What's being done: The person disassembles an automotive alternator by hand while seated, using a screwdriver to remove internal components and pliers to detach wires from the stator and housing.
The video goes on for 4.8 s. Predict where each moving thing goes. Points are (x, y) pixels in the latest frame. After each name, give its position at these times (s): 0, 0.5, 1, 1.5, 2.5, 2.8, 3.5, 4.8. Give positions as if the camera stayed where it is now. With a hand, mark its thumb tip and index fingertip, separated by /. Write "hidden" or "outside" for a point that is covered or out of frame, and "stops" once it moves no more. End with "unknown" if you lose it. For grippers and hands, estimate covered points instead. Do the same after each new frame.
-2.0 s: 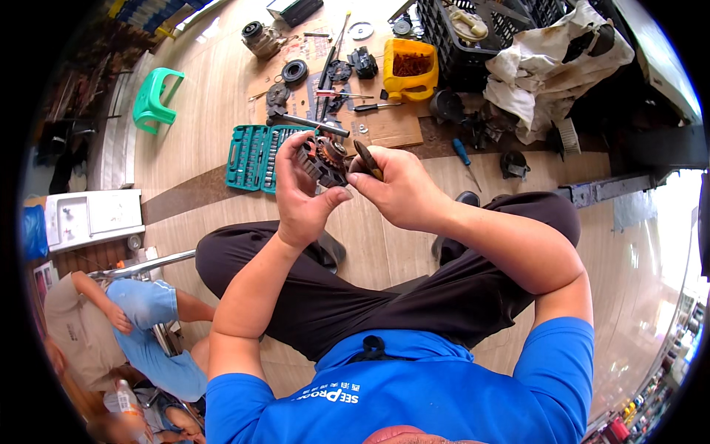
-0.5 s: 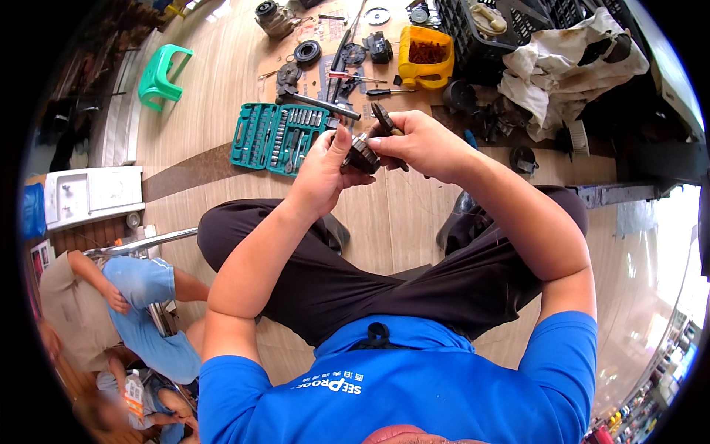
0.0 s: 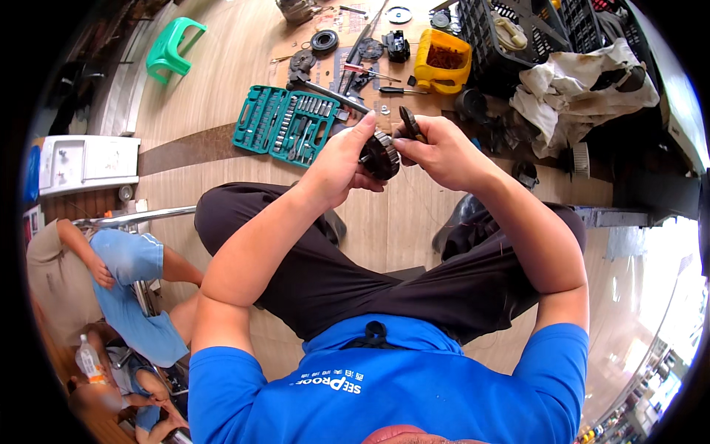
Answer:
copper-wound motor rotor: (379, 155) (379, 157) (374, 141) (367, 137) (372, 141) (374, 142) (377, 141) (334, 120)
dark yellow-handled pliers: (410, 125) (428, 115) (429, 129) (426, 134) (405, 148) (403, 148) (401, 149) hidden
left hand: (367, 114)/(388, 140) (371, 121)/(384, 134) (369, 163)/(367, 112) (346, 142)/(360, 103) (355, 148)/(365, 104) (361, 152)/(367, 103) (381, 166)/(368, 109) (307, 114)/(328, 93)
right hand: (394, 143)/(398, 152) (406, 131)/(411, 140) (416, 147)/(423, 146) (419, 149)/(426, 147) (422, 159)/(424, 150) (425, 159)/(428, 155) (425, 161)/(426, 158) (410, 184)/(409, 180)

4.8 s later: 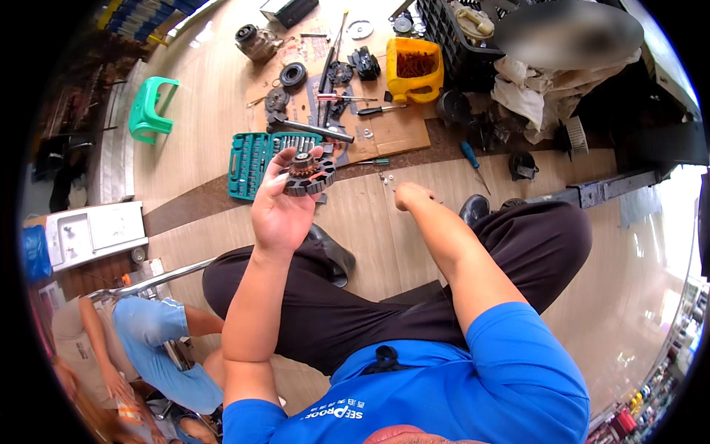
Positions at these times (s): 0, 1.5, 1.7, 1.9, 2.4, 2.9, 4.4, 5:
copper-wound motor rotor: (307, 175) (342, 195) (345, 198) (350, 202) (350, 202) (346, 198) (338, 188) (316, 183)
left hand: (279, 178)/(296, 148) (320, 171)/(335, 150) (325, 176)/(338, 151) (329, 185)/(341, 153) (330, 187)/(340, 153) (324, 177)/(337, 153) (293, 156)/(349, 163) (264, 160)/(326, 156)
right hand: (408, 202)/(408, 197) (370, 211)/(370, 201) (368, 209)/(369, 204) (367, 213)/(371, 203) (371, 212)/(372, 207) (378, 206)/(378, 199) (374, 195)/(379, 189) (361, 204)/(354, 188)

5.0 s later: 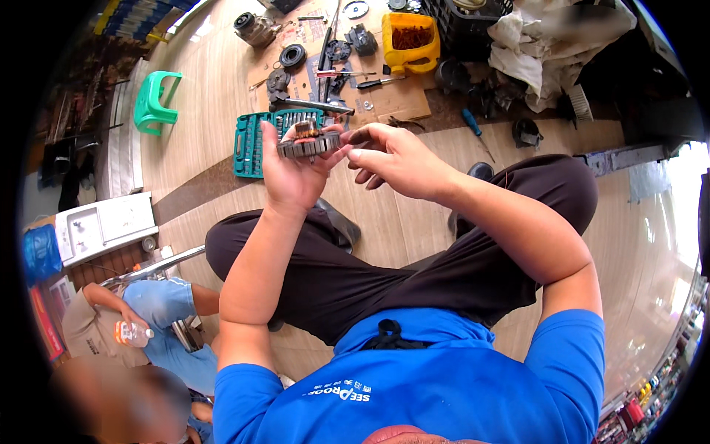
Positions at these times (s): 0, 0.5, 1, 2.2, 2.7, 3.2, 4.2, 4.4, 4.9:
copper-wound motor rotor: (309, 143) (317, 170) (345, 133) (320, 134) (328, 135) (325, 134) (341, 136) stops
thin copper wire strand: hidden hidden hidden (368, 127) (357, 147) (359, 136) (367, 136) (372, 127) (376, 125)
left hand: (259, 125)/(318, 117) (292, 134)/(330, 131) (305, 128)/(349, 123) (297, 121)/(320, 119) (292, 118)/(336, 119) (306, 120)/(322, 122) (337, 133)/(343, 124) (343, 138)/(343, 124) (330, 133)/(339, 125)
right hand: (352, 157)/(346, 146) (358, 179)/(334, 169) (360, 150)/(355, 129) (399, 126)/(393, 120) (355, 173)/(342, 159) (373, 143)/(371, 137) (369, 140)/(370, 137) (373, 130)/(374, 137) (379, 124)/(386, 135)

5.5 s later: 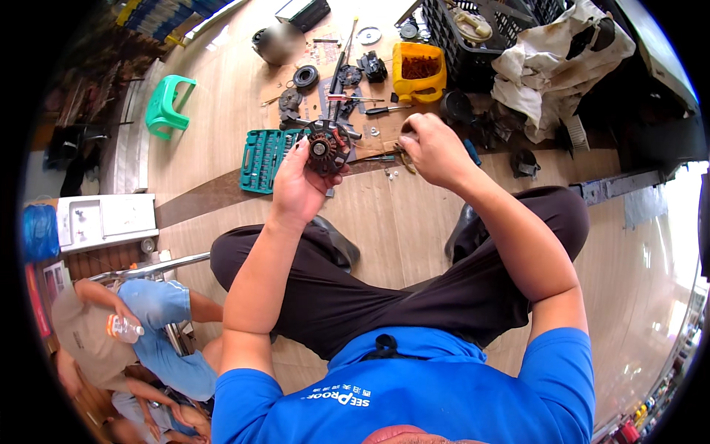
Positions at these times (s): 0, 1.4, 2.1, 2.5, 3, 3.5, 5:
copper-wound motor rotor: (325, 149) (303, 145) (339, 160) (344, 168) (312, 153) (329, 181) (263, 143)
thin copper wire strand: (379, 141) (350, 213) (372, 159) (376, 164) (374, 157) (411, 140) (446, 110)
left hand: (303, 141)/(328, 135) (276, 141)/(305, 127) (312, 146)/(348, 144) (327, 153)/(343, 152) (291, 140)/(320, 134) (322, 161)/(330, 160) (240, 140)/(263, 129)
right hand: (403, 134)/(411, 126) (369, 249)/(362, 253) (383, 170)/(379, 156) (388, 172)/(401, 169) (403, 158)/(412, 161) (445, 121)/(448, 119) (482, 106)/(483, 100)

